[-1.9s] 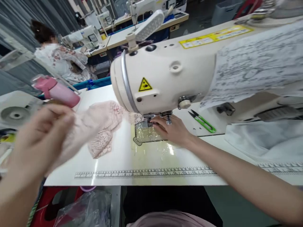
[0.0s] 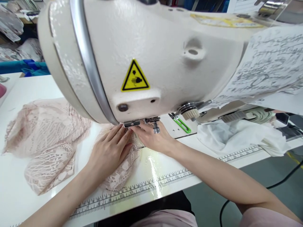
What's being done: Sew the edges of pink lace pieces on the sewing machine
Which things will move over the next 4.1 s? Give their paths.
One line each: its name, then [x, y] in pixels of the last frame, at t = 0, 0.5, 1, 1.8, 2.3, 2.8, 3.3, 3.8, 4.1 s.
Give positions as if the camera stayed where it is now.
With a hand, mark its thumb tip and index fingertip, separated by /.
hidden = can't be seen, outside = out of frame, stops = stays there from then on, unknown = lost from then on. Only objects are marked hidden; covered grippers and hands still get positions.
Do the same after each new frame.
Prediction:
pink lace piece: [119, 161] [120, 160] [112, 149] [116, 140] [115, 140] [119, 141] [120, 138] [118, 137] [112, 135]
left hand: [131, 144]/[131, 129] [130, 145]/[131, 131] [108, 202]/[119, 189] [123, 155]/[129, 157] [120, 151]/[129, 149] [122, 150]/[128, 142] [126, 148]/[131, 135] [126, 147]/[132, 139] [120, 147]/[125, 145]
right hand: [141, 130]/[130, 124] [141, 130]/[134, 129] [140, 144]/[138, 151] [137, 150]/[137, 150] [136, 148]/[135, 150] unknown

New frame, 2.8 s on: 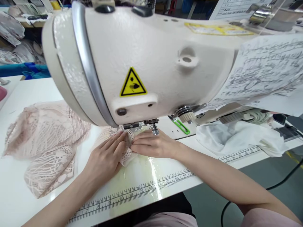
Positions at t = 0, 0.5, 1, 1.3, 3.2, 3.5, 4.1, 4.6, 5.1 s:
pink lace piece: [118, 143] [119, 140] [118, 139] [112, 137] [112, 134] [111, 134] [109, 132] stops
left hand: [122, 152]/[127, 144] [126, 150]/[130, 137] [125, 149]/[132, 141] [120, 149]/[125, 147] [127, 145]/[130, 134] [125, 146]/[130, 141] [121, 145]/[125, 139] [121, 145]/[126, 137] [124, 145]/[128, 132]

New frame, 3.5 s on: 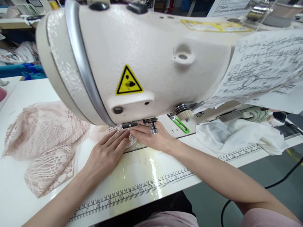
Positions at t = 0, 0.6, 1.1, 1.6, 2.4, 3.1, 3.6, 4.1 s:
pink lace piece: [110, 133] [108, 132] [107, 131] [106, 132] [108, 131] [106, 131] stops
left hand: [124, 146]/[130, 140] [120, 145]/[124, 138] [121, 145]/[125, 136] [123, 144]/[127, 131] [125, 143]/[130, 131] [119, 143]/[124, 138] [118, 144]/[124, 135] [120, 145]/[128, 133]
right hand: [138, 130]/[132, 133] [131, 138]/[129, 141] [131, 138]/[130, 141] [135, 132]/[133, 136] [141, 126]/[136, 131] [138, 130]/[133, 135] [130, 136]/[127, 140] [131, 137]/[126, 141]

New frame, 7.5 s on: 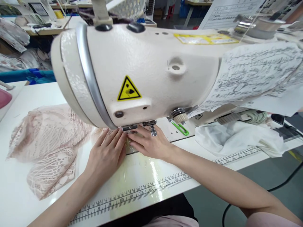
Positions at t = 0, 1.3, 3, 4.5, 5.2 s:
pink lace piece: [52, 172] [52, 172] [52, 172] [116, 147] [121, 139]
left hand: [125, 145]/[127, 133] [124, 144]/[128, 133] [124, 143]/[122, 128] [127, 168]/[131, 150] [132, 147]/[130, 130]
right hand: [131, 141]/[129, 134] [132, 140]/[130, 133] [136, 135]/[131, 132] [139, 131]/[136, 133] [142, 130]/[131, 133]

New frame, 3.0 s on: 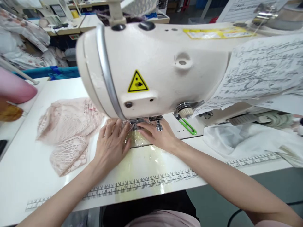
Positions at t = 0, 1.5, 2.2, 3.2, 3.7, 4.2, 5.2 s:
pink lace piece: [69, 155] [124, 139] [129, 132] [131, 131] [130, 130] [126, 129] [123, 132]
left hand: [130, 136]/[130, 122] [132, 159]/[137, 143] [138, 141]/[137, 124] [137, 139]/[138, 124] [138, 138]/[137, 123] [136, 143]/[138, 132] [113, 155]/[127, 152]
right hand: [142, 129]/[138, 127] [146, 126]/[142, 127] stops

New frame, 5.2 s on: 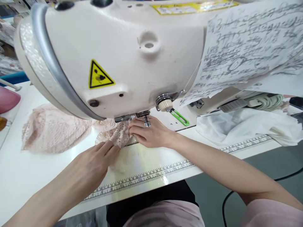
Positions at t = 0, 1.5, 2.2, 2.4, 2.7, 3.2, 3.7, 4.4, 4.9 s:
left hand: [103, 157]/[118, 152] [120, 140]/[123, 139] [122, 142]/[129, 127] [123, 142]/[128, 126] [124, 141]/[128, 125] [118, 141]/[126, 126] [113, 139]/[124, 125] [120, 139]/[125, 122] [122, 138]/[125, 123]

